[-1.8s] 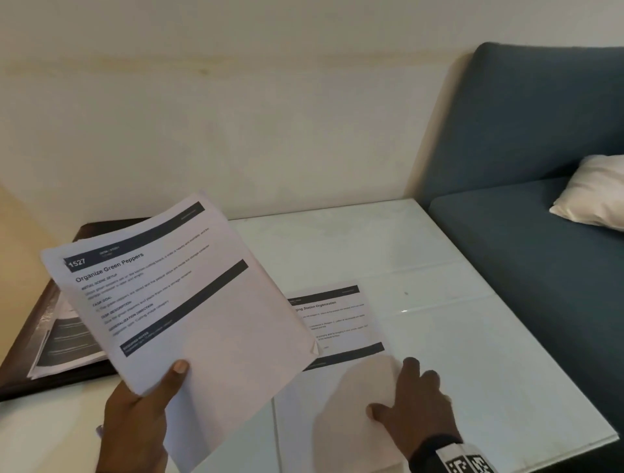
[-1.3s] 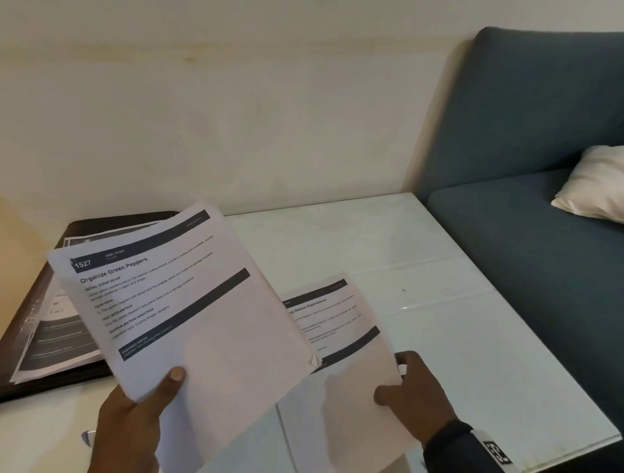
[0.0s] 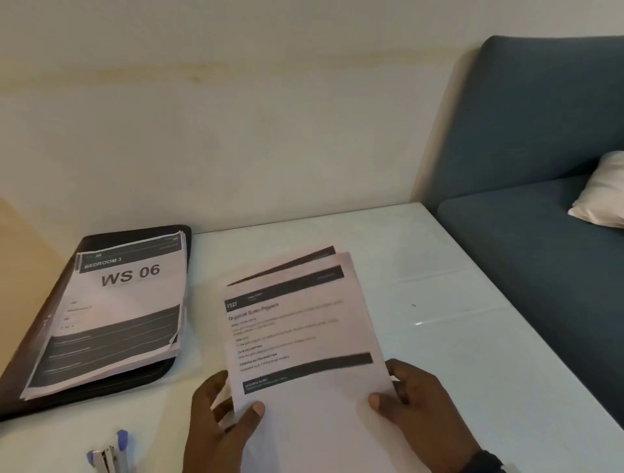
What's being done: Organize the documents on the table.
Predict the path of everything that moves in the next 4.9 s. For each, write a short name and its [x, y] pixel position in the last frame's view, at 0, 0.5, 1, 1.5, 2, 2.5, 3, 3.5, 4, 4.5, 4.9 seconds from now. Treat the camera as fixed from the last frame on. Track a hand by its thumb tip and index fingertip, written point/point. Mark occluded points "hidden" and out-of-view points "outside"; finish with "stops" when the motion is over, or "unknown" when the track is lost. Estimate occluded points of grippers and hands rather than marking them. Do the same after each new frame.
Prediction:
printed sheets titled Organize Green Peppers: [307, 375] [300, 364] [310, 364] [314, 391] [309, 388] [313, 366] [275, 349] [311, 393] [319, 363] [329, 364] [332, 364]
second set of printed sheets: [288, 259] [276, 258] [335, 275] hidden hidden hidden hidden hidden hidden hidden hidden
left hand: [269, 403]/[240, 373] [243, 373]/[243, 364] [225, 387]/[206, 331] [227, 390]/[221, 352] [266, 419]/[245, 348] [259, 388]/[257, 369] [227, 372]/[212, 347] [204, 378]/[213, 360] [206, 373]/[211, 365] [248, 400]/[235, 378] [250, 396]/[238, 378]
right hand: [376, 401]/[365, 386] [355, 394]/[353, 369] [355, 364]/[367, 342] [380, 369]/[398, 333] [351, 373]/[368, 350] [349, 394]/[343, 386] [353, 381]/[346, 342] [394, 370]/[382, 361] [426, 342]/[411, 338] [388, 366]/[390, 351] [384, 370]/[384, 371]

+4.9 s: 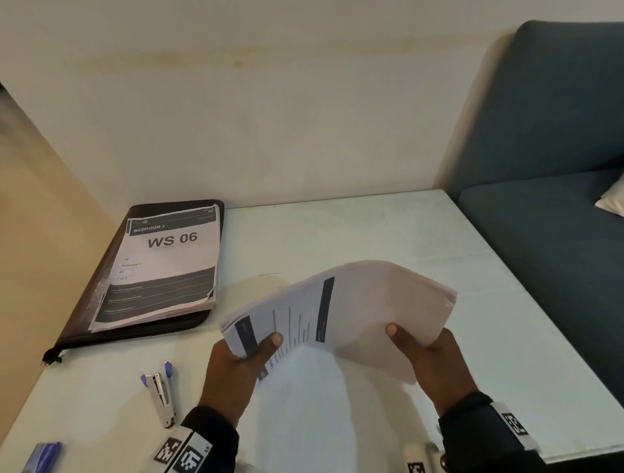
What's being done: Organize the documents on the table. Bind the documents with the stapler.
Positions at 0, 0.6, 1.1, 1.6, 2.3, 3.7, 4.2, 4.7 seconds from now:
printed sheets titled Organize Green Peppers: [346, 317] [331, 357] [336, 367] [341, 291] [332, 297] [226, 389] outside [64, 360]
blue and silver stapler: [159, 394] [159, 394] [159, 394] [159, 394] [159, 394] [159, 394] [159, 394] [266, 377]
left hand: [275, 337]/[265, 321] [258, 327]/[260, 338] [259, 327]/[252, 308] [271, 292]/[269, 265] [277, 318]/[284, 302] [163, 422]/[174, 403] outside outside
right hand: [392, 326]/[392, 327] [394, 312]/[415, 266] [380, 320]/[385, 336] [408, 298]/[398, 286] [385, 327]/[371, 315] [306, 364]/[301, 393] [135, 415]/[182, 377] [262, 386]/[274, 384]

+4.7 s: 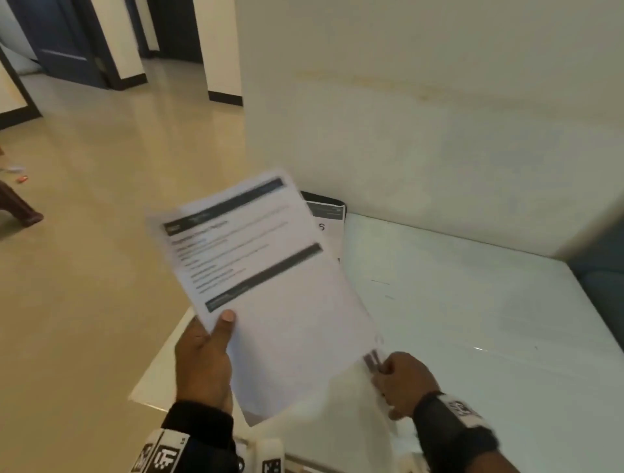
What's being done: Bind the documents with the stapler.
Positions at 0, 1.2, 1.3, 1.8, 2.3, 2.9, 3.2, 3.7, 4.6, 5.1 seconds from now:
printed sheets titled Organize Green Peppers: [271, 293] [436, 463] [431, 462] [432, 462] [434, 450] [436, 457] [438, 461] [445, 461] [446, 471] [446, 472]
blue and silver stapler: [376, 369] [487, 382] [485, 384] [458, 383] [470, 380] [457, 390] [454, 389] [467, 388] [458, 391] [451, 398]
left hand: [229, 312]/[230, 297] [396, 420]/[395, 423] [389, 414]/[390, 423] [417, 376]/[418, 388] [413, 371]/[416, 383] [418, 376]/[420, 384] [423, 378]/[423, 388] [427, 385]/[429, 393] stops
right hand: [374, 375]/[382, 378] [472, 383]/[491, 411] [471, 385]/[490, 413] [445, 388]/[460, 410] [457, 377]/[454, 371] [440, 390]/[436, 371] [439, 388]/[435, 375] [459, 387]/[442, 372] [446, 394]/[438, 377] [439, 413]/[436, 382]

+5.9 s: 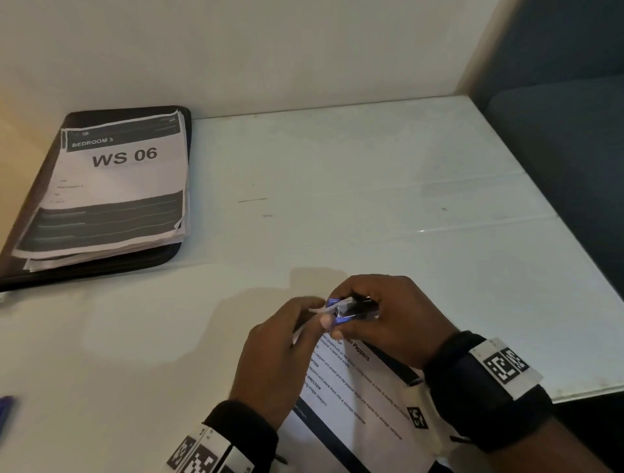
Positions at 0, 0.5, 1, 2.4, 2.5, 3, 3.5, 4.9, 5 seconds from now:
printed sheets titled Organize Green Peppers: [353, 410] [360, 416] [351, 420] [356, 440] [357, 439] [358, 425] [355, 423] stops
blue and silver stapler: [351, 310] [352, 311] [350, 318] [357, 324] [358, 323] [361, 303] [366, 300] [357, 312] [359, 312]
left hand: [335, 313]/[332, 302] [366, 339]/[352, 298] [333, 327]/[332, 331] [324, 318]/[324, 336] [323, 315]/[324, 331] [325, 315]/[328, 324] stops
right hand: [331, 329]/[330, 307] [335, 320]/[336, 316] [332, 349]/[330, 298] [343, 334]/[341, 324] [345, 333]/[341, 321] [360, 311]/[355, 303] [358, 305]/[348, 295] [337, 335]/[330, 306] [339, 334]/[331, 307]

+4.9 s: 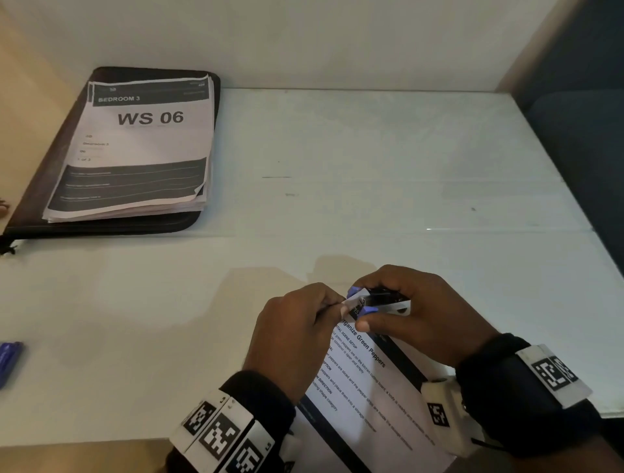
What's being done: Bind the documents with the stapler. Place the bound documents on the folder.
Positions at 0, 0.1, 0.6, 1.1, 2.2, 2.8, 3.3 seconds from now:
printed sheets titled Organize Green Peppers: [363, 410] [364, 410] [363, 415] [364, 416] [294, 376] [197, 308] [145, 165]
blue and silver stapler: [380, 302] [382, 303] [380, 305] [370, 306] [370, 242] [349, 253] [349, 253]
left hand: [345, 300]/[347, 309] [344, 301]/[347, 310] [344, 303]/[346, 311] [378, 322]/[365, 285] [258, 292]/[249, 279] [96, 233]/[84, 217] [22, 210]/[45, 212]
right hand: [356, 322]/[351, 293] [357, 322]/[352, 294] [356, 327]/[352, 298] [357, 312]/[354, 310] [357, 260]/[364, 237] [256, 342]/[267, 319] [242, 204]/[233, 209]

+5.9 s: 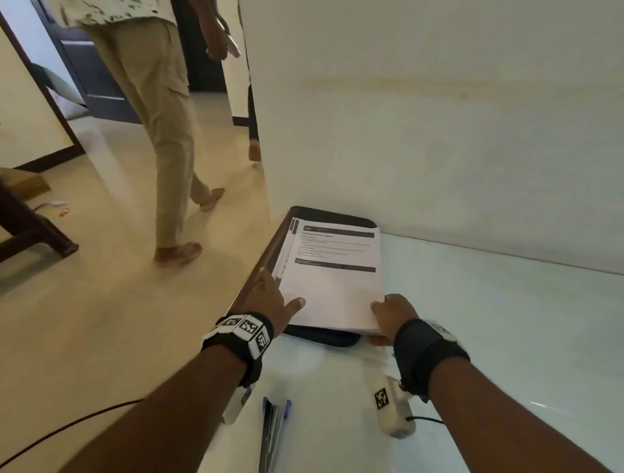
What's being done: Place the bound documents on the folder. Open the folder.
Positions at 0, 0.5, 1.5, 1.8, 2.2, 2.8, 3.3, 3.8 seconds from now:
printed sheets titled Organize Green Peppers: [333, 275] [332, 280] outside outside outside stops
WS 06 paper stack: [287, 254] [333, 276] outside outside outside stops
black and brown zip folder: [307, 276] [307, 276] [307, 276] [307, 276] [307, 276] [322, 273] [521, 448] outside
left hand: [303, 298]/[262, 269] [301, 301]/[294, 304] outside/[615, 409] [547, 432]/[516, 395] [325, 341]/[311, 327] [271, 299]/[254, 305] outside outside
right hand: [370, 309]/[373, 311] [370, 311]/[374, 314] outside outside [519, 380]/[530, 381] [361, 302]/[378, 313] outside outside

